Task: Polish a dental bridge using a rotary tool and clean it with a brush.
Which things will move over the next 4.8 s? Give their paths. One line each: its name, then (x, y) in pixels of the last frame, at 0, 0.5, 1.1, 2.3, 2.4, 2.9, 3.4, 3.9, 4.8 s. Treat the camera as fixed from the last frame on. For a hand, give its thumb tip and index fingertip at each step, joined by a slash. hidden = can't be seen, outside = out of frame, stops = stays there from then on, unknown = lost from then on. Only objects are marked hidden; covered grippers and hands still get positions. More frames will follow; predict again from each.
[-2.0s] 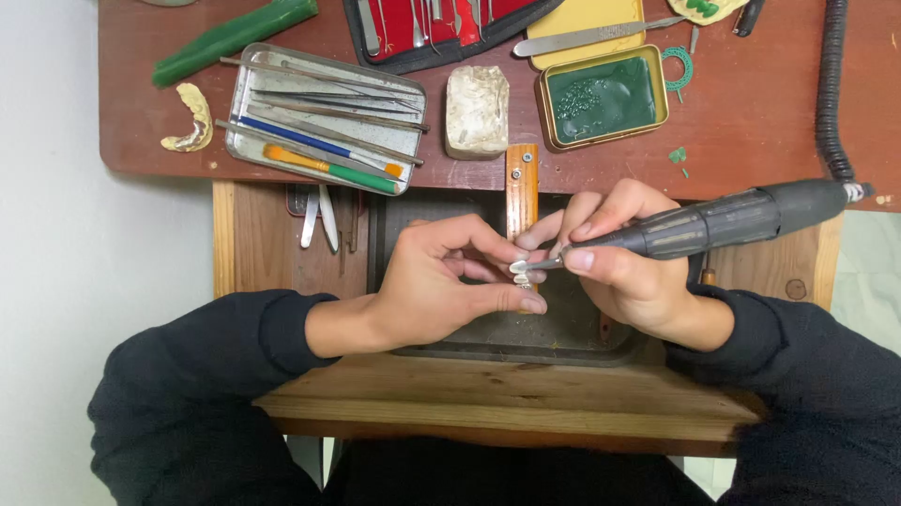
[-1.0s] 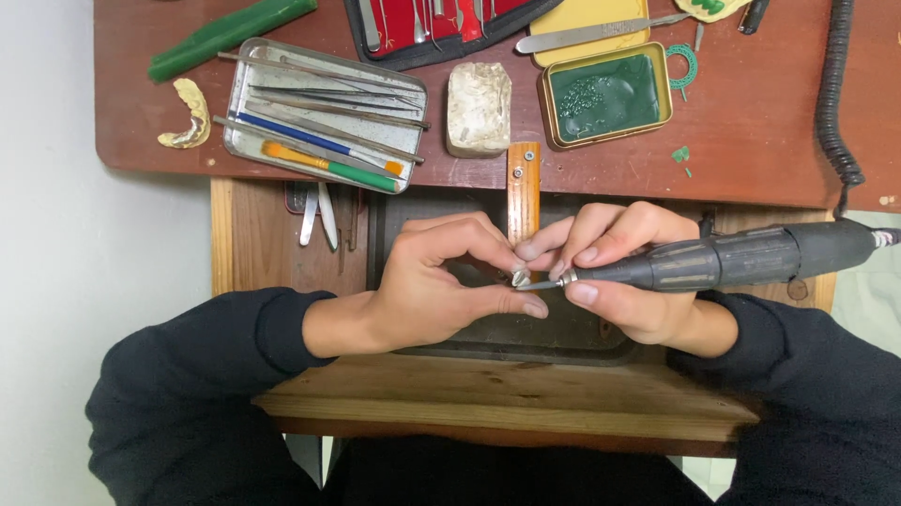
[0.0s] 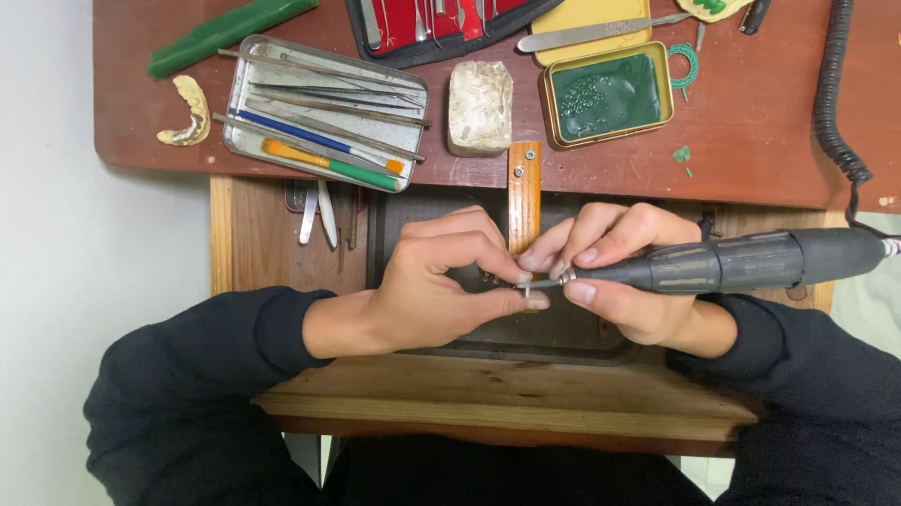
dark gray rotary tool: (728, 264) (726, 261) (720, 250) (721, 254) (723, 249) (723, 249) (713, 230) (714, 229) (714, 237)
right hand: (571, 289)/(593, 264) (572, 293)/(596, 266) (574, 289)/(594, 266) (576, 288)/(595, 261) (574, 297)/(597, 272) (578, 290)/(599, 263) (601, 269)/(609, 245) (594, 267)/(608, 242) (576, 283)/(596, 256)

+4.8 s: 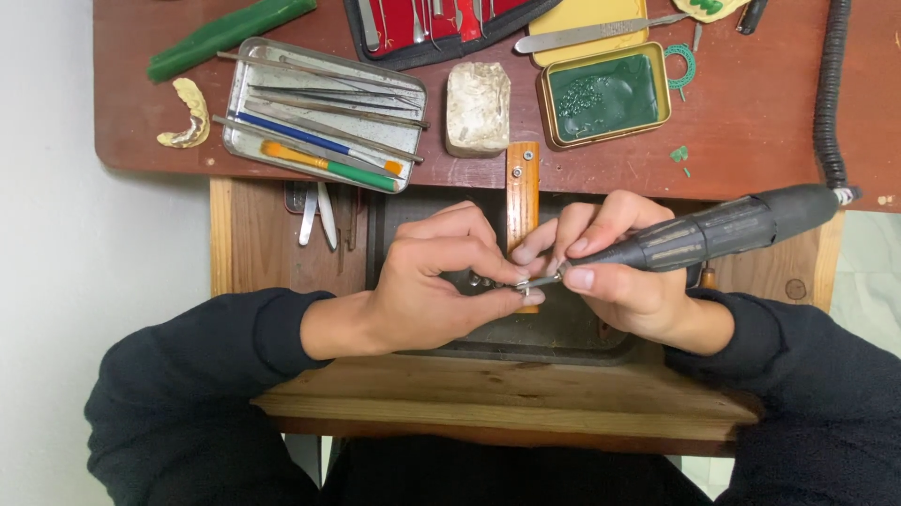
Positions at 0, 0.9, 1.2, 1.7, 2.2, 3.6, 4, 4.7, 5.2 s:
dark gray rotary tool: (708, 235) (729, 249) (723, 252) (723, 254) (722, 252) (732, 246) (750, 260) (744, 268) (738, 282)
left hand: (523, 295)/(518, 282) (528, 306)/(507, 271) (528, 304)/(507, 272) (530, 307)/(509, 278) (530, 310)/(508, 281) (527, 312)/(519, 264) (523, 312)/(529, 261) (523, 319)/(520, 268) (526, 315)/(518, 265)
right hand: (573, 282)/(592, 254) (575, 278)/(599, 252) (571, 281)/(595, 255) (568, 279)/(595, 251) (567, 281)/(592, 252) (583, 271)/(607, 243) (598, 279)/(625, 252) (580, 281)/(608, 260) (566, 287)/(597, 266)

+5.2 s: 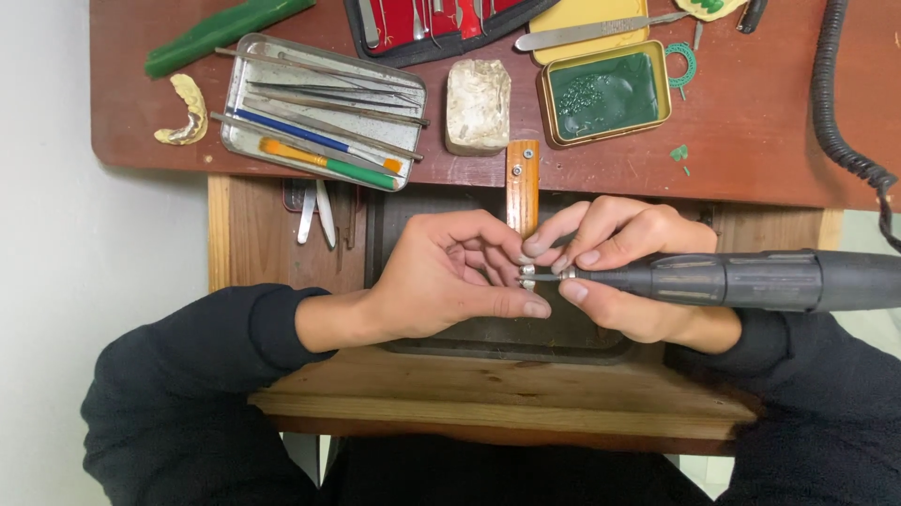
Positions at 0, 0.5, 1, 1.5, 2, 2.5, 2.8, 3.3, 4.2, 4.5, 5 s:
silver dental bridge: (528, 277) (530, 278) (542, 280) (545, 290) (547, 290) (551, 287) (532, 306) (528, 312) (529, 311) (530, 310) (535, 306)
dark gray rotary tool: (741, 280) (746, 252) (762, 264) (748, 273) (742, 267) (746, 243) (745, 234) (740, 230) (742, 229) (742, 233) (741, 237)
left hand: (526, 314)/(518, 263) (528, 317)/(522, 266) (520, 297)/(526, 238) (519, 296)/(515, 255) (520, 297)/(517, 253) (521, 298)/(521, 263) (521, 300)/(531, 272) (522, 307)/(531, 280) (524, 307)/(529, 279) (522, 305)/(526, 272) (525, 306)/(527, 269)
right hand: (567, 286)/(598, 264) (592, 270)/(620, 247) (606, 275)/(633, 250) (581, 283)/(612, 255) (581, 277)/(611, 248) (595, 268)/(624, 241) (592, 276)/(615, 246) stops

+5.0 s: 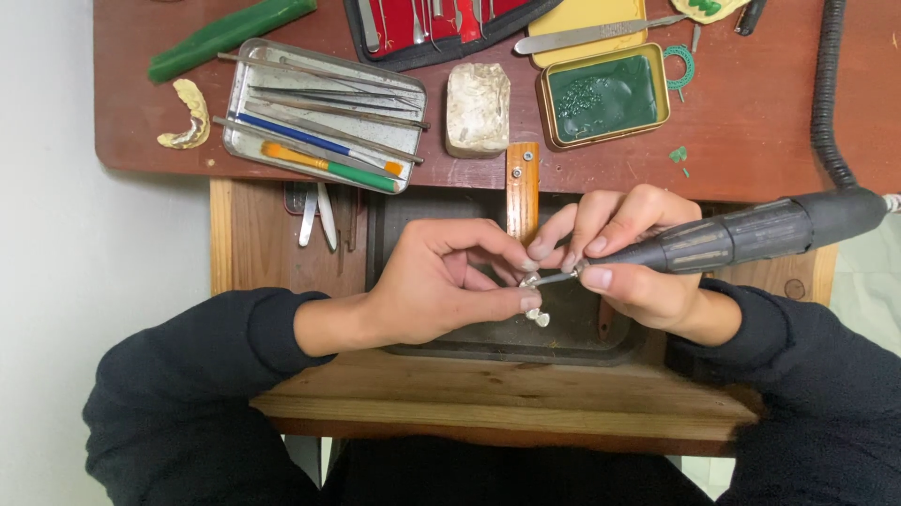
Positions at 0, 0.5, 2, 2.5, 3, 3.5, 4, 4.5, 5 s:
silver dental bridge: (532, 306) (530, 248) (518, 254) (520, 259) (520, 259) (525, 254) stops
dark gray rotary tool: (734, 236) (764, 252) (714, 250) (716, 248) (716, 247) (720, 235) stops
left hand: (523, 307)/(525, 270) (513, 285)/(499, 255) (512, 275)/(499, 237) (519, 281)/(504, 246) (514, 279)/(494, 246) (519, 279)/(516, 227) (515, 283)/(521, 217) stops
right hand: (586, 277)/(607, 251) (620, 258)/(647, 230) (562, 282)/(587, 257) (568, 278)/(590, 251) (570, 281)/(592, 254) (568, 276)/(592, 253) stops

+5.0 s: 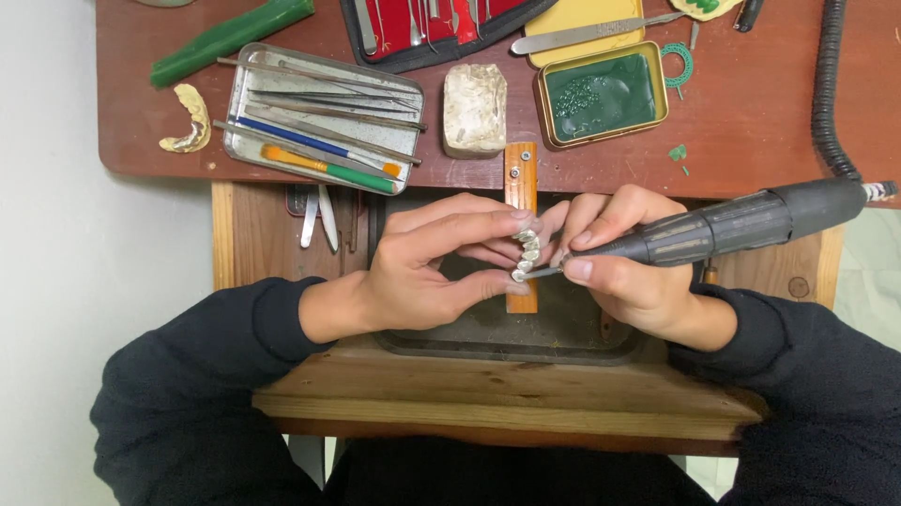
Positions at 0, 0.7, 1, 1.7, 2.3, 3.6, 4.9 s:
left hand: (518, 285)/(522, 222) (516, 286)/(501, 229) (517, 283)/(497, 231) (518, 287)/(487, 233) (514, 285)/(473, 237) (520, 274)/(500, 240) (521, 278)/(518, 272)

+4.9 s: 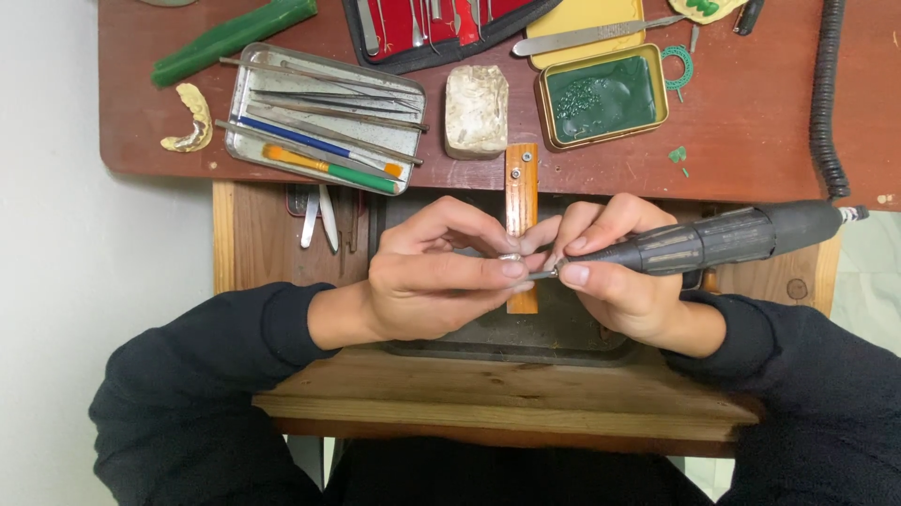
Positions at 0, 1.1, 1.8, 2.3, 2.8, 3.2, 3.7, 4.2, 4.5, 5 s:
silver dental bridge: (511, 259) hidden (519, 263) (523, 262) (521, 263) (520, 261) (523, 259) (526, 246) (527, 250) (525, 254)
dark gray rotary tool: (707, 242) (702, 240) (727, 231) (718, 244) (719, 245) (715, 241) (718, 238) (729, 239) (727, 247) (720, 245)
left hand: (521, 280)/(518, 274) (526, 274)/(531, 265) (517, 276)/(512, 247) (518, 282)/(508, 247) (516, 284)/(498, 256) (519, 284)/(501, 249) (519, 284)/(508, 241) (516, 289)/(509, 212) (521, 289)/(518, 220) (522, 293)/(507, 231)
right hand: (568, 274)/(591, 252) (566, 271)/(586, 252) (599, 257)/(615, 236) (576, 269)/(600, 246) (577, 272)/(602, 249) (578, 272)/(599, 248) (581, 272)/(602, 248) (595, 258)/(617, 235) (583, 266)/(607, 242) (580, 268)/(604, 245)

